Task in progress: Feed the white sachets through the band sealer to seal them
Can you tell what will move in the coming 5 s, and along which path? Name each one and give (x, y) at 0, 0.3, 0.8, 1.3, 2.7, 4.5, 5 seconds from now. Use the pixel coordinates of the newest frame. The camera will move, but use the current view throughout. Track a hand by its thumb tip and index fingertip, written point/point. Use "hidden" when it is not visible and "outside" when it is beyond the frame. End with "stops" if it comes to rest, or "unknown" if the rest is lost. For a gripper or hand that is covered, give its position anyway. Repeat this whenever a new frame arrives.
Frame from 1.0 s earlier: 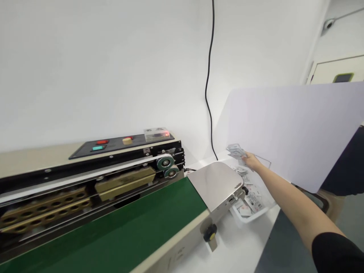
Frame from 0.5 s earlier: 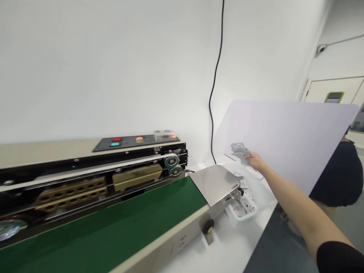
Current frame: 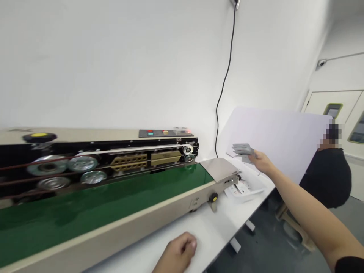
stack of white sachets: (243, 150) (221, 186) outside outside (179, 252) (181, 246) (181, 242)
left hand: (200, 238)/(194, 250) (179, 226)/(187, 228) (147, 262)/(154, 265) (173, 254)/(161, 254) (178, 259)/(179, 243) (171, 269)/(175, 248) (175, 262)/(176, 250)
right hand: (249, 156)/(244, 154) (231, 187)/(224, 183) (180, 262)/(162, 257) outside/(157, 267) (205, 237)/(202, 229) unknown

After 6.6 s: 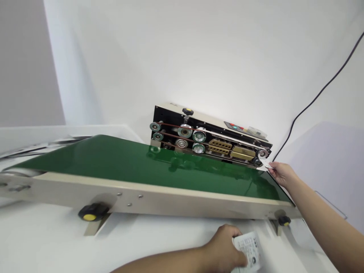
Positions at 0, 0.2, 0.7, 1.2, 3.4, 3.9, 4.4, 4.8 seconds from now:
white sachet: (265, 162) (262, 163) (250, 162) stops
white sachet: hidden hidden hidden hidden hidden (275, 248) (316, 177) (280, 165)
left hand: (243, 268)/(243, 245) (244, 268)/(244, 246) (245, 267)/(246, 248) (248, 260)/(248, 248) (249, 272)/(249, 250) (249, 272)/(249, 249) (241, 269)/(247, 251) (242, 272)/(247, 252)
right hand: (267, 164)/(270, 163) (265, 164)/(266, 162) (271, 171)/(275, 166) (252, 247)/(257, 232) (263, 235)/(263, 251) (263, 248)/(260, 239) (294, 176)/(292, 176) (274, 167)/(277, 167)

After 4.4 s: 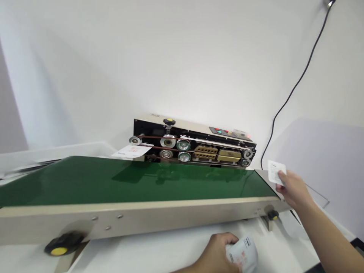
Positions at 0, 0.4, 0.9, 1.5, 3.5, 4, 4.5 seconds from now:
stack of white sachets: (243, 254) (242, 254) (243, 257) (244, 259) hidden hidden (241, 261)
white sachet: (276, 172) (256, 164) (248, 164) (236, 165) (182, 161) stops
left hand: (236, 272)/(242, 253) outside/(241, 254) outside/(243, 252) outside/(244, 251) unknown
right hand: (277, 171)/(276, 171) (261, 165)/(262, 164) (254, 163)/(254, 162) (246, 163)/(246, 163) unknown

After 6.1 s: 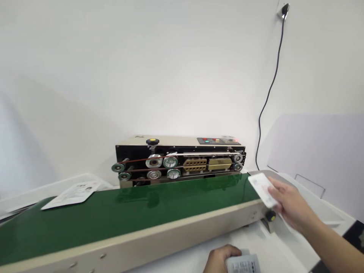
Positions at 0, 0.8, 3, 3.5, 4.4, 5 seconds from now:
stack of white sachets: hidden (245, 269) outside (245, 264) stops
white sachet: (263, 189) (241, 168) (127, 201) stops
right hand: (265, 189)/(259, 181) (250, 168)/(252, 165) outside/(260, 260) (257, 255)/(263, 249) (260, 252)/(265, 262) (251, 261)/(252, 258)

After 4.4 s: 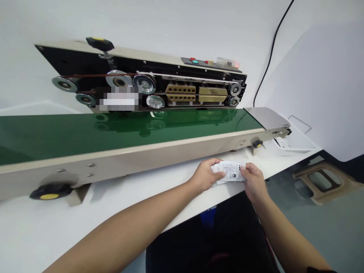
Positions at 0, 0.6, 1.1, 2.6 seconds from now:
right hand: (240, 166)/(242, 172) (232, 171)/(233, 169) (229, 169)/(228, 166) (251, 99)/(251, 99)

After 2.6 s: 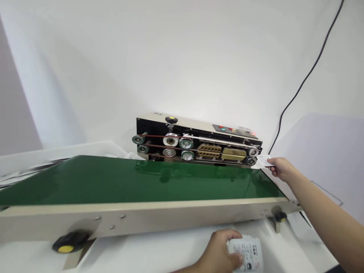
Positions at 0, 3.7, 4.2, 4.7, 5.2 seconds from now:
stack of white sachets: (246, 253) (245, 262) (246, 265) (246, 242) (250, 250)
white sachet: (264, 161) (178, 164) stops
left hand: (240, 260)/(239, 239) (239, 267)/(238, 246) (240, 272)/(240, 251) (240, 248)/(247, 240) (245, 253)/(252, 244)

